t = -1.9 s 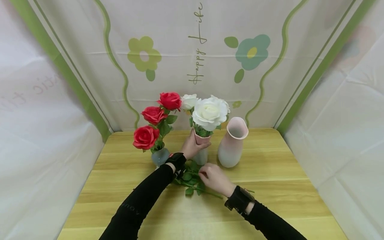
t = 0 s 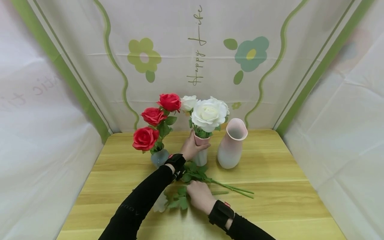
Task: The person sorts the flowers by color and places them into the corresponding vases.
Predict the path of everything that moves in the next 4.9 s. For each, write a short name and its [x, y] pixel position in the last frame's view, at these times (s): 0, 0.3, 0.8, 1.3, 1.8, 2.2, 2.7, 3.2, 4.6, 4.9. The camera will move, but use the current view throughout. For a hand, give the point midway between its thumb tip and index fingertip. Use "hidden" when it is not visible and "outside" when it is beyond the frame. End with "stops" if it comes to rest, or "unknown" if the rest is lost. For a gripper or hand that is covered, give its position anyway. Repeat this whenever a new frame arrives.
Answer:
white rose: [178, 199] [186, 197] [198, 186] [204, 179] [209, 177] [220, 164] [248, 148] [269, 142] [262, 131] [241, 124]
right hand: [193, 196] [204, 194] [215, 186] [220, 181] [225, 178] [230, 168] [238, 158] [254, 145] [252, 127] [230, 125]

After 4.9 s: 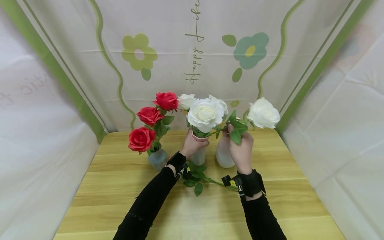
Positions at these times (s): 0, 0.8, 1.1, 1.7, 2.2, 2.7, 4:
white rose: [240, 124] [225, 112] [223, 113] [217, 121] [221, 123] stops
left hand: [204, 133] [204, 133] [204, 133] [204, 132] [206, 133] [203, 136] [216, 158]
right hand: [229, 125] [214, 131] [210, 135] [205, 138] [212, 159] [221, 183] [212, 184]

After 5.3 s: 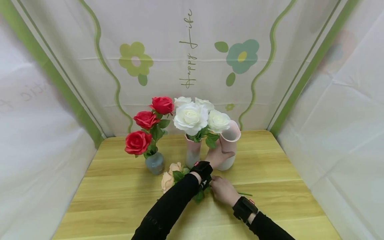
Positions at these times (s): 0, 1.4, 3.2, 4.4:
peach rose: [207, 184] [215, 185] [247, 150] [305, 123]
right hand: [213, 190] [229, 184] [256, 151] [288, 130]

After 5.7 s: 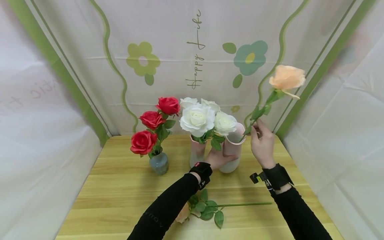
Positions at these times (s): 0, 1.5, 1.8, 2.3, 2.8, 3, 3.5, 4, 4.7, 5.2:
peach rose: [265, 108] [229, 112] stops
peach rose: [213, 207] [213, 207] [213, 207] [213, 207] [213, 207] [214, 206] [217, 208] [227, 201] [253, 181] [286, 142]
right hand: [252, 124] [255, 154] [248, 173] [228, 204] [227, 206] [228, 206] [229, 204] [243, 191] [257, 172] [270, 158]

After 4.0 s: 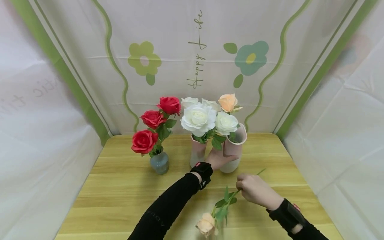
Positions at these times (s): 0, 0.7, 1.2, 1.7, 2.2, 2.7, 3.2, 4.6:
peach rose: [227, 201] [254, 180] [287, 142] [308, 138] [320, 137] [318, 132] [317, 119] [241, 116]
right hand: [244, 191] [257, 171] [270, 158] [280, 151] [299, 139] [303, 133] [292, 121] [258, 130]

